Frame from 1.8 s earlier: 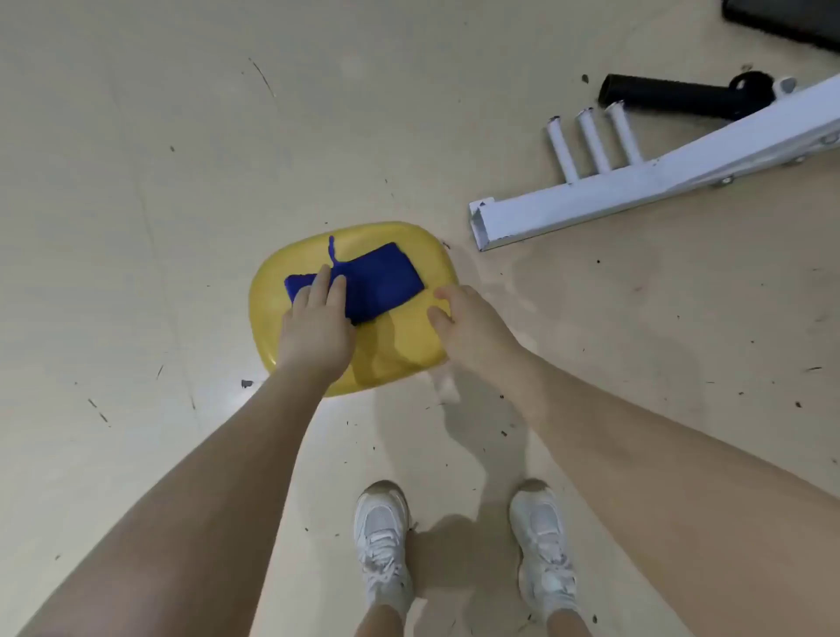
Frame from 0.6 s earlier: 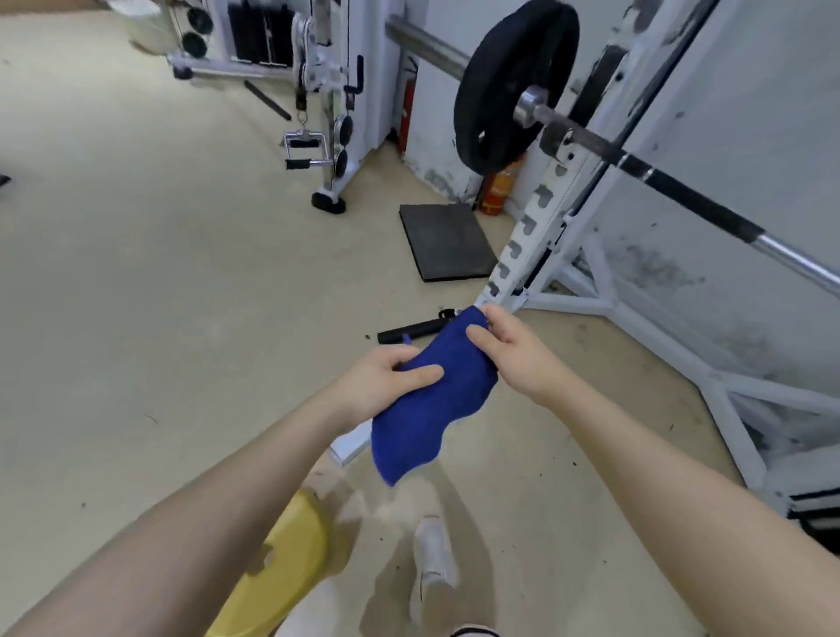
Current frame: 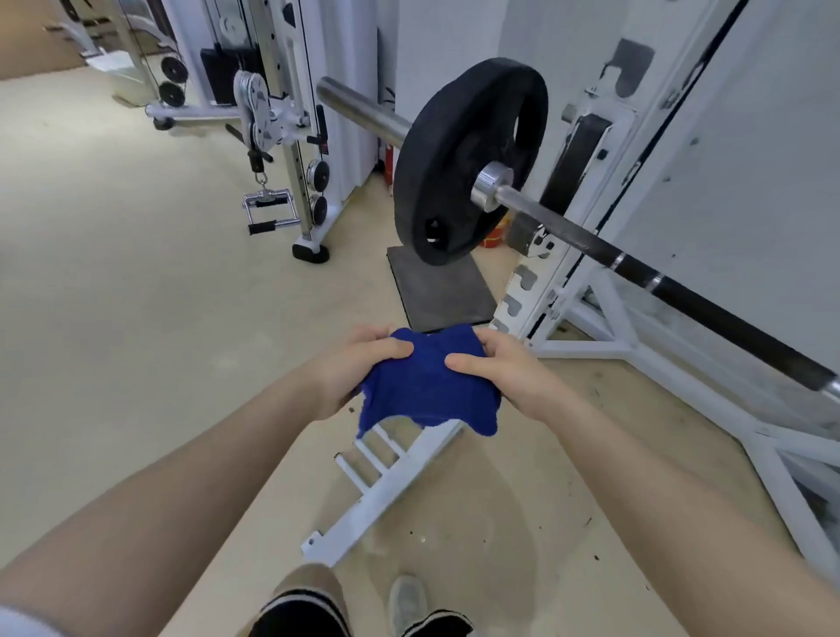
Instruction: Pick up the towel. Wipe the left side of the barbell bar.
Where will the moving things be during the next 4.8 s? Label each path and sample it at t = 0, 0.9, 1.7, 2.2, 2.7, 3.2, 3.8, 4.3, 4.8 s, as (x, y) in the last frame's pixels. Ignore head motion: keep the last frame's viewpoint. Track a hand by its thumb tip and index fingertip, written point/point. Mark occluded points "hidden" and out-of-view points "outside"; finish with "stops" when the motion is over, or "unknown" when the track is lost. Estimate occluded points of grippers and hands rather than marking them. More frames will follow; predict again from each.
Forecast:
blue towel: (428, 381) (287, 122) (338, 98) (353, 106) (356, 106) (363, 112) (393, 134) (401, 136) (406, 132)
left hand: (412, 352)/(418, 359) (264, 116)/(272, 120) (318, 86)/(335, 86) (325, 77)/(341, 79) (327, 85)/(337, 79) (331, 94)/(347, 89) (329, 92)/(346, 87) (356, 113)/(373, 98) (357, 115)/(375, 98)
right hand: (441, 357)/(441, 341) (312, 78)/(316, 78) (316, 73)/(341, 80) (341, 74)/(348, 99) (348, 83)/(350, 104) (366, 88)/(363, 108) (403, 106)/(409, 134) (393, 118)/(407, 133) (379, 102)/(392, 123)

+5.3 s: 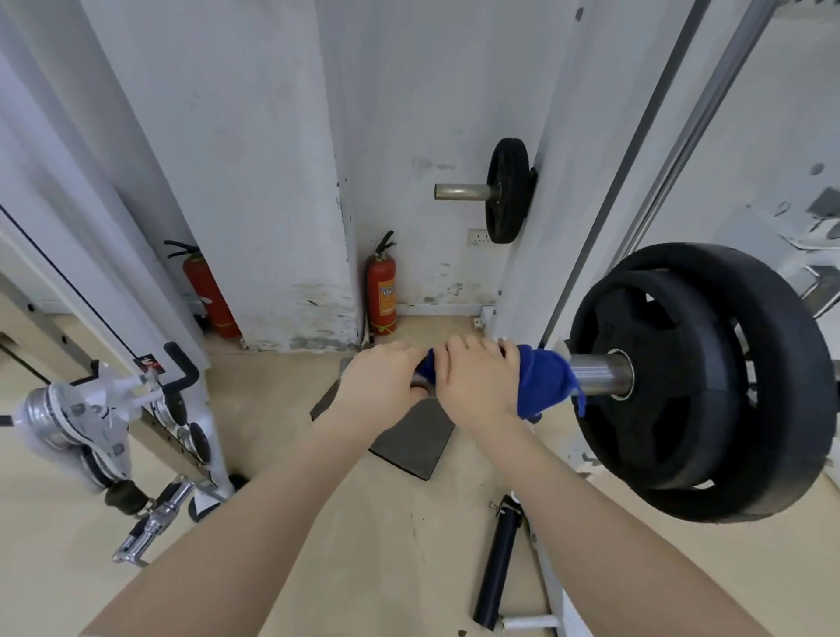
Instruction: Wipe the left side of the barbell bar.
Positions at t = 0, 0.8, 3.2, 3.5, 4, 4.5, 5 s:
blue towel: (525, 378) (449, 362) (490, 406) (422, 405) (466, 396) (517, 359) (550, 361)
left hand: (426, 381)/(426, 354) (349, 376)/(357, 364) (357, 373)/(367, 347) (358, 374)/(366, 346) (411, 367)/(421, 333) (444, 386)/(437, 350) (440, 381)/(432, 350)
right hand: (442, 345)/(453, 362) (390, 363)/(429, 349) (511, 383)/(492, 440) (466, 398)/(446, 388) (502, 367)/(520, 384) (522, 340)/(526, 349) (542, 329)/(556, 350)

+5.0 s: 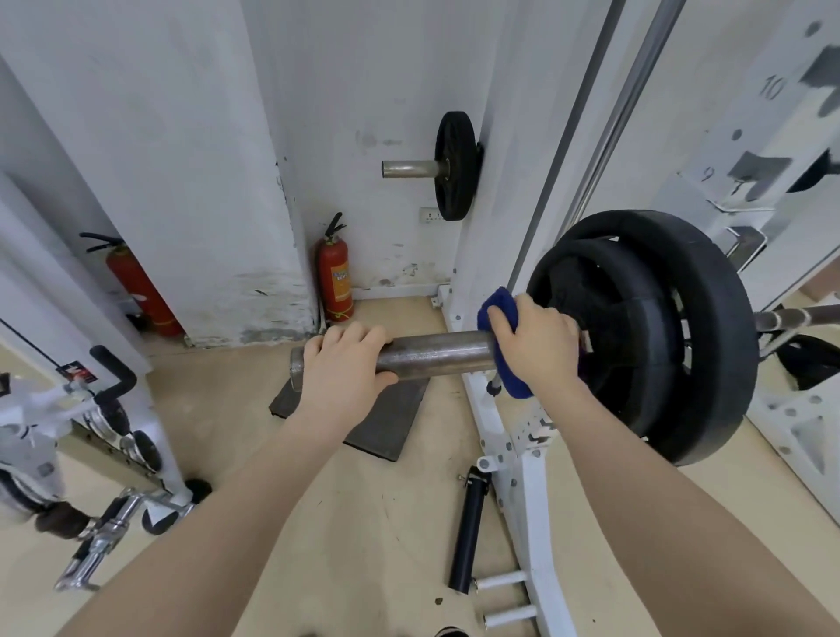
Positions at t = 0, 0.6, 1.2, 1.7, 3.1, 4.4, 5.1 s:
blue towel: (505, 335) (511, 341) (395, 350) (357, 353) (334, 398) (435, 343) (537, 329)
left hand: (398, 364)/(388, 333) (399, 363)/(390, 329) (304, 340)/(315, 345) (291, 354)/(294, 349) (307, 357)/(314, 342) (377, 360)/(378, 308) (382, 393)/(381, 352)
right hand: (495, 304)/(511, 323) (441, 297)/(454, 321) (311, 316)/(336, 331) (275, 322)/(301, 334) (356, 377)/(356, 370) (433, 342)/(452, 316) (503, 334)/(505, 311)

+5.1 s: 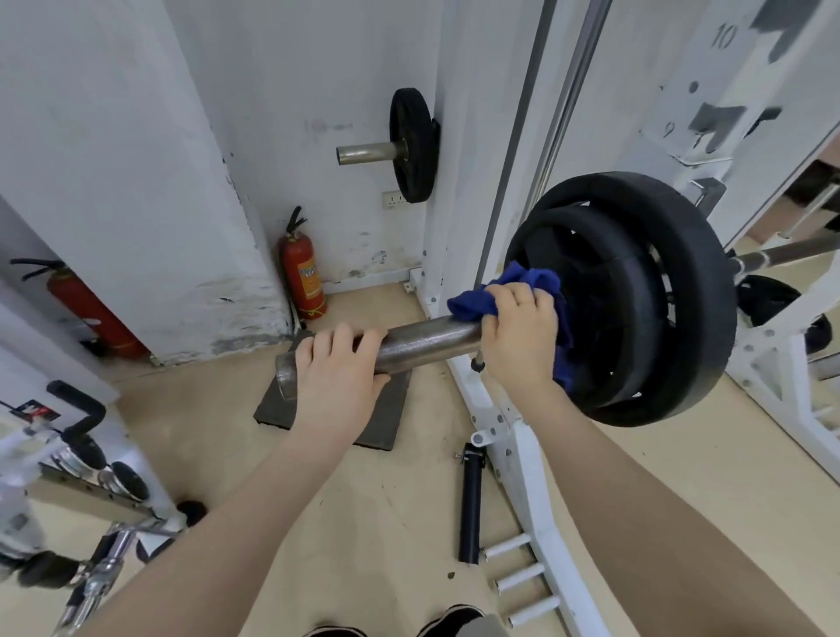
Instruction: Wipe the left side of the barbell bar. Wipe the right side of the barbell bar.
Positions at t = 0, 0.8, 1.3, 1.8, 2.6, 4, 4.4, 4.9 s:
blue towel: (522, 302) (458, 318) (482, 312) (530, 327) (448, 394) (674, 274) (666, 268) (653, 276)
left hand: (375, 387)/(369, 346) (378, 380)/(373, 334) (380, 375)/(374, 331) (381, 371)/(375, 327) (381, 370)/(375, 325) (738, 306)/(698, 224) (731, 311)/(684, 236) (768, 255)/(675, 193)
right hand: (489, 312)/(488, 289) (437, 285)/(450, 307) (480, 329)/(483, 314) (540, 344)/(541, 331) (468, 363)/(460, 368) (645, 337)/(635, 276) (647, 304)/(629, 263) (671, 310)/(639, 277)

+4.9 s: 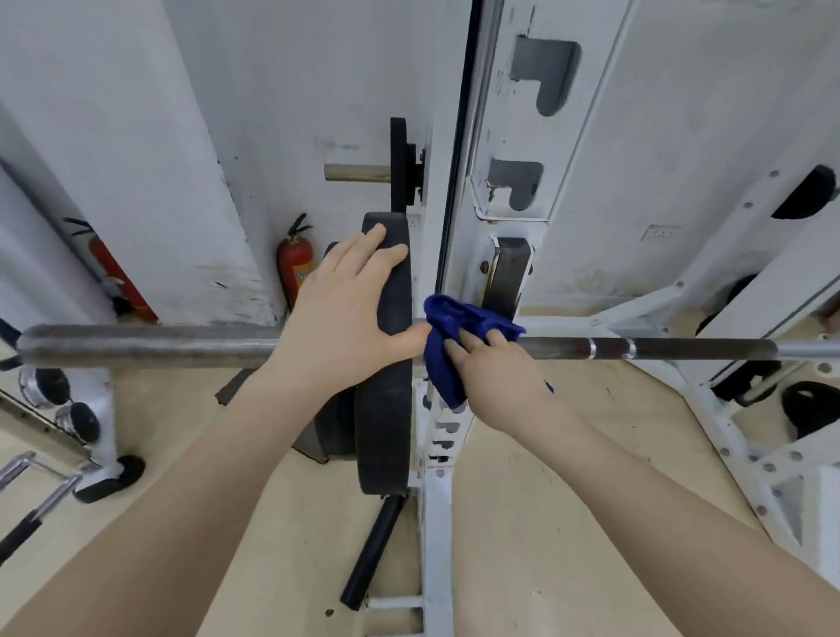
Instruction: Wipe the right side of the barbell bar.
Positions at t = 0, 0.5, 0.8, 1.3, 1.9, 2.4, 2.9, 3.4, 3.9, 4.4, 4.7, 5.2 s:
blue towel: (462, 335) (483, 348) (544, 340) (572, 328) (578, 345) (570, 348) (583, 347) (581, 350) (598, 342) (661, 345) (724, 341) (793, 343)
left hand: (435, 326)/(402, 242) (413, 320)/(397, 243) (405, 329)/(393, 249) (456, 362)/(464, 327) (458, 349)/(462, 324) (465, 353)/(462, 325) (469, 346)/(462, 322) (466, 346)/(464, 327) (462, 350)/(466, 332) (618, 351)/(610, 325) (600, 362)/(595, 340) (669, 352)/(647, 330)
right hand: (470, 377)/(449, 334) (505, 366)/(472, 338) (558, 373)/(536, 323) (583, 352)/(563, 310) (540, 370)/(525, 319) (544, 334)/(544, 345) (546, 333)/(562, 341) (539, 338)/(557, 343) (562, 335)/(576, 343) (624, 330)/(633, 343) (714, 319)/(722, 338) (792, 315)/(801, 330)

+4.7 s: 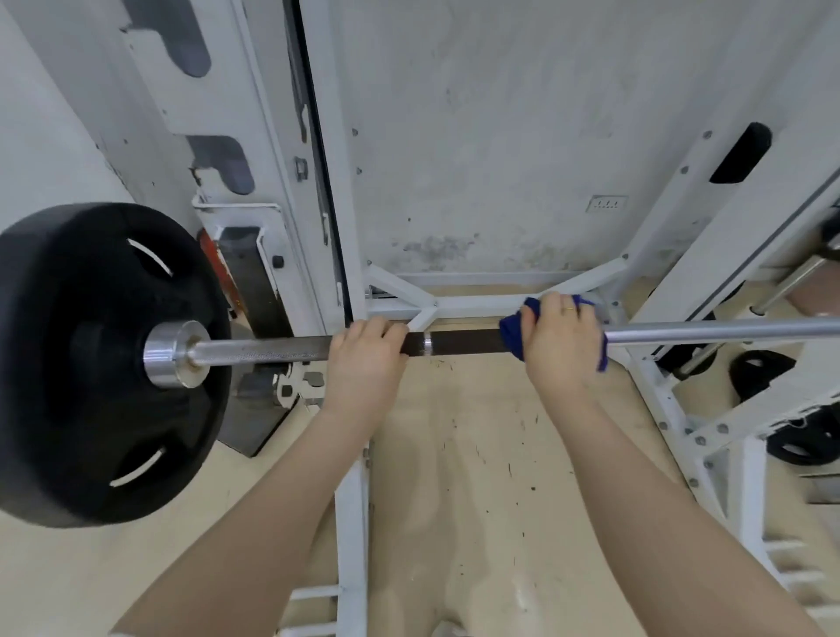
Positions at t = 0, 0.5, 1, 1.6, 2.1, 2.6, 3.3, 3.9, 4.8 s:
blue towel: (545, 328) (624, 327) (648, 331) (561, 334) (403, 399) (365, 356) (444, 346) (435, 358) (589, 361)
left hand: (401, 359)/(399, 335) (474, 346)/(460, 320) (474, 338)/(457, 324) (395, 335)/(404, 322) (289, 348)/(301, 343) (285, 353)/(298, 347) (288, 369)/(296, 338) (402, 381)/(399, 361) (462, 338)/(457, 316)
right hand: (531, 305)/(547, 325) (621, 296)/(635, 312) (616, 306)/(622, 321) (534, 314)/(540, 328) (430, 397)/(419, 394) (380, 372)/(395, 376) (431, 365)/(445, 360) (446, 353)/(428, 333) (607, 357)/(617, 341)

